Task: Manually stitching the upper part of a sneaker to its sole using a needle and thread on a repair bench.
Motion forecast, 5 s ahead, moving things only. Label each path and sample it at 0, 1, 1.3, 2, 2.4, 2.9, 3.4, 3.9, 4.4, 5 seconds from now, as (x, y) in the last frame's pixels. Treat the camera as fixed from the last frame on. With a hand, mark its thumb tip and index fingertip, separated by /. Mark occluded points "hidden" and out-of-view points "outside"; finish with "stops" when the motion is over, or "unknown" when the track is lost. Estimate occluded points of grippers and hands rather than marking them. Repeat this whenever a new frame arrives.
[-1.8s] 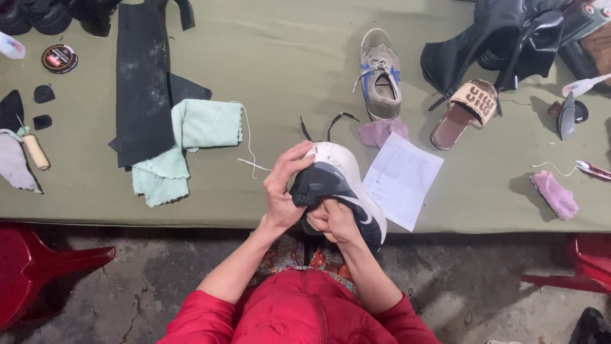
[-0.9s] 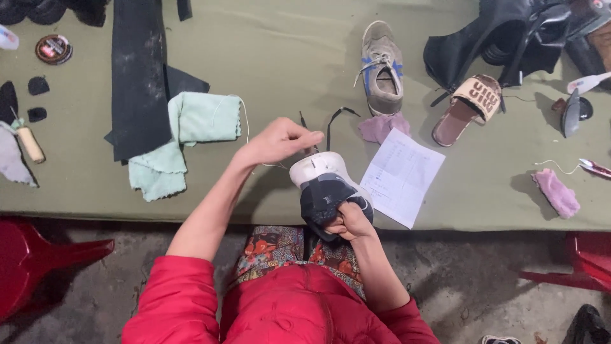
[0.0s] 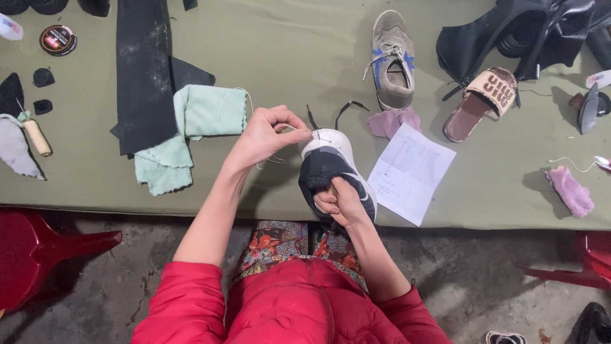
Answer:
black sneaker with white sole: (335, 178) (334, 162) (333, 149) (333, 149) (331, 150) stops
white stitching thread: (272, 143) (259, 149) (261, 146) (271, 141) (271, 141) (274, 141) (273, 143) (270, 145) (262, 148) (262, 151)
left hand: (310, 141)/(308, 136) (310, 98)/(301, 98) (310, 86)/(307, 86) (293, 91)/(292, 90) (291, 86)/(291, 88) (293, 88)/(292, 89) (290, 91)/(289, 93) (293, 88)/(291, 91) (296, 88)/(289, 99) (305, 93)/(298, 96)
right hand: (327, 178)/(326, 192) (308, 146)/(320, 171) (304, 124)/(302, 142) (300, 125)/(309, 149) (297, 129)/(307, 152) (299, 129)/(308, 153) (297, 134)/(307, 157) (296, 137)/(307, 160) (294, 142)/(307, 158) (298, 140)/(310, 157)

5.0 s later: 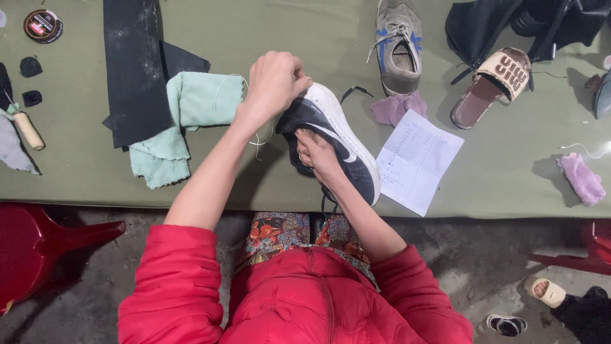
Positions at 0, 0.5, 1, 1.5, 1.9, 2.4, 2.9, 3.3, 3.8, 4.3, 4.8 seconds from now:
black sneaker with white sole: (334, 144) (336, 141) (335, 139) (338, 140) (340, 142) (343, 147) (345, 147) (346, 148) (345, 150) stops
wooden-handled stitching awl: hidden hidden hidden (314, 139) (322, 134) (331, 123) (328, 115) (329, 115) (330, 120) (335, 126) (341, 134)
white stitching thread: (260, 142) (267, 139) (266, 134) (250, 102) (253, 114) (261, 130) stops
left hand: (304, 80)/(297, 84) (293, 79)/(290, 79) (288, 84)/(298, 81) (288, 84)/(292, 79) (290, 87)/(294, 80) (306, 93)/(313, 94) (324, 106)/(311, 95) (321, 106)/(312, 95) (320, 108)/(314, 94) (320, 111)/(314, 89) (320, 115)/(312, 99)
right hand: (298, 130)/(310, 148) (300, 123)/(313, 146) (301, 120)/(311, 141) (309, 118)/(303, 127) (317, 118)/(302, 122) (324, 113)/(316, 113) (323, 116)/(325, 116) (327, 116)/(330, 126) (326, 125)/(334, 132) (336, 127)/(332, 139) (345, 133)/(341, 147)

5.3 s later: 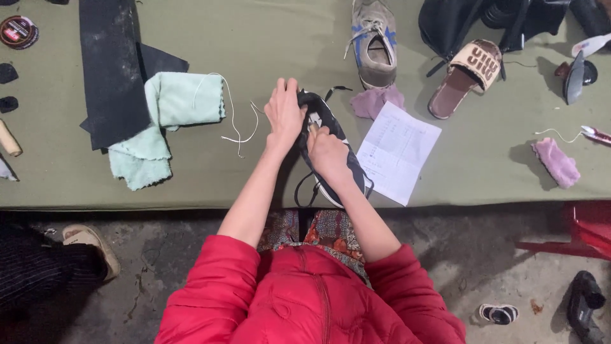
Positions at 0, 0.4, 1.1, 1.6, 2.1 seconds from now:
black sneaker with white sole: (330, 147) (317, 130) stops
wooden-handled stitching awl: (314, 131) (311, 145) (320, 138) (398, 127) (411, 124)
left hand: (304, 108)/(295, 94) (273, 97)/(264, 85) (280, 106)/(271, 85) (268, 119)/(267, 92) (273, 118)/(271, 92)
right hand: (310, 135)/(322, 138) (306, 153)/(312, 161) (320, 147)/(328, 144) (396, 133)/(401, 124) (293, 113)/(286, 108)

